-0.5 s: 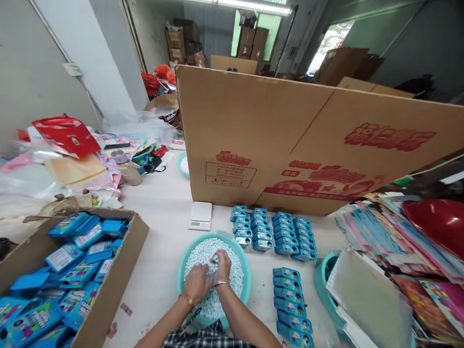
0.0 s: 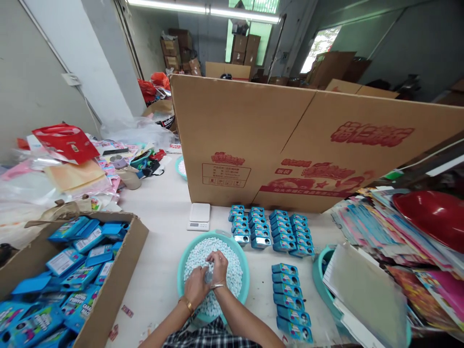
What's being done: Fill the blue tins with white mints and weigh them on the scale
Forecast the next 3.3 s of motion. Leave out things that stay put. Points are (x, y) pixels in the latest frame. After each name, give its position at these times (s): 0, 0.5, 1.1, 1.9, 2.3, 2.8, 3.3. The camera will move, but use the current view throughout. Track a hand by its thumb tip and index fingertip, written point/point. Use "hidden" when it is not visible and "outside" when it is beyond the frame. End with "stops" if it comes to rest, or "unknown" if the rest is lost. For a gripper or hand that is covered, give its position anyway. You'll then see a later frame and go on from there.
right hand: (214, 252)/(212, 261) (213, 257)/(211, 263) (217, 254)/(214, 261) (225, 248)/(219, 251) (222, 253)/(219, 258) (216, 258)/(213, 265) (216, 260)/(211, 259)

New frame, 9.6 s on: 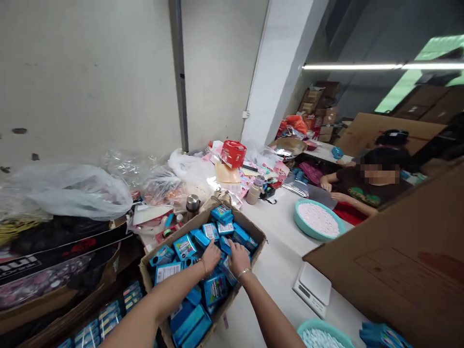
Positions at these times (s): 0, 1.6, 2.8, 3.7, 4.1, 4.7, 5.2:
pair of blue tins: (225, 253) outside outside outside outside outside outside
left hand: (221, 257)/(227, 256) outside outside/(329, 342) outside outside outside outside
right hand: (232, 256)/(229, 242) outside outside outside outside outside outside

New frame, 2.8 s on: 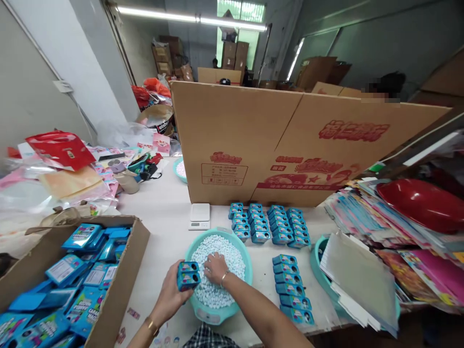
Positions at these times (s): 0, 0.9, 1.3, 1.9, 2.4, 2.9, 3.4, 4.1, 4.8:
pair of blue tins: (188, 276) (205, 268) (203, 269) (205, 268) (211, 267) (203, 268) (206, 270) (211, 271) (201, 275)
left hand: (189, 289)/(184, 261) (208, 275)/(202, 256) (207, 275)/(199, 256) (206, 276)/(201, 256) (208, 270)/(209, 255) (207, 274)/(199, 254) (211, 276)/(205, 256) (214, 285)/(207, 259) (205, 291)/(204, 260)
right hand: (205, 272)/(204, 271) (223, 248)/(220, 250) (216, 246)/(213, 250) (210, 254)/(205, 255) (223, 252)/(223, 250) (219, 244)/(216, 246) (217, 247)/(216, 252) (227, 247)/(220, 250) (214, 274)/(215, 262)

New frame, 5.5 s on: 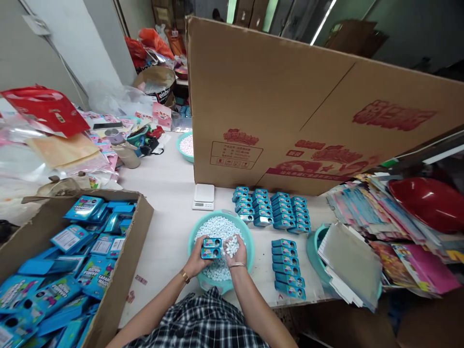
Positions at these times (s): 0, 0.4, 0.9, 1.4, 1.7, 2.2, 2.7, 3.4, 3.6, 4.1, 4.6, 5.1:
pair of blue tins: (211, 248) (212, 249) (213, 249) (213, 250) (216, 250) (216, 251) (273, 249) hidden hidden hidden hidden (263, 241)
pair of blue tins: hidden hidden hidden hidden hidden hidden hidden hidden hidden outside outside (175, 281)
right hand: (237, 235)/(235, 237) (241, 232)/(238, 234) (237, 232)/(229, 230) (241, 238)/(228, 235) (238, 238)/(229, 235) (227, 266)/(228, 239) (276, 261)/(278, 235) (249, 248)/(248, 227) (185, 266)/(183, 251) outside/(31, 300) (60, 299)/(67, 268) (184, 284)/(191, 265)

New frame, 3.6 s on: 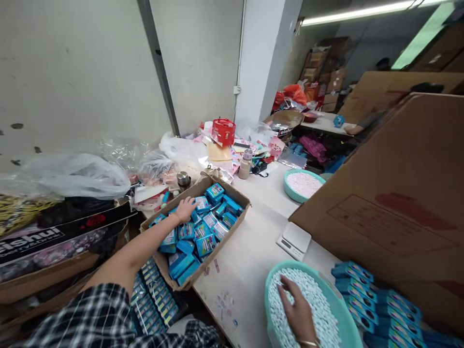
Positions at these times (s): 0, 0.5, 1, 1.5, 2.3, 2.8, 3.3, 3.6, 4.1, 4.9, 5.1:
pair of blue tins: hidden (176, 214) (187, 223) (276, 293) (285, 272) (302, 295) (303, 302) (297, 301) (300, 299) (299, 294) (301, 292)
left hand: (197, 211)/(197, 206) (168, 209)/(173, 200) (178, 226)/(176, 218) (261, 294)/(273, 276) (296, 284)/(284, 265) (295, 301)/(300, 283) (296, 304)/(302, 289) (299, 309)/(296, 284) (301, 313)/(302, 287) (299, 307)/(301, 282) (297, 305)/(301, 281)
right hand: (280, 288)/(278, 273) (173, 235)/(186, 221) (203, 232)/(209, 217) (289, 305)/(288, 294) (278, 312)/(274, 295) (315, 307)/(314, 295) (335, 299)/(332, 299) (343, 300)/(332, 297) (343, 301)/(335, 301) stops

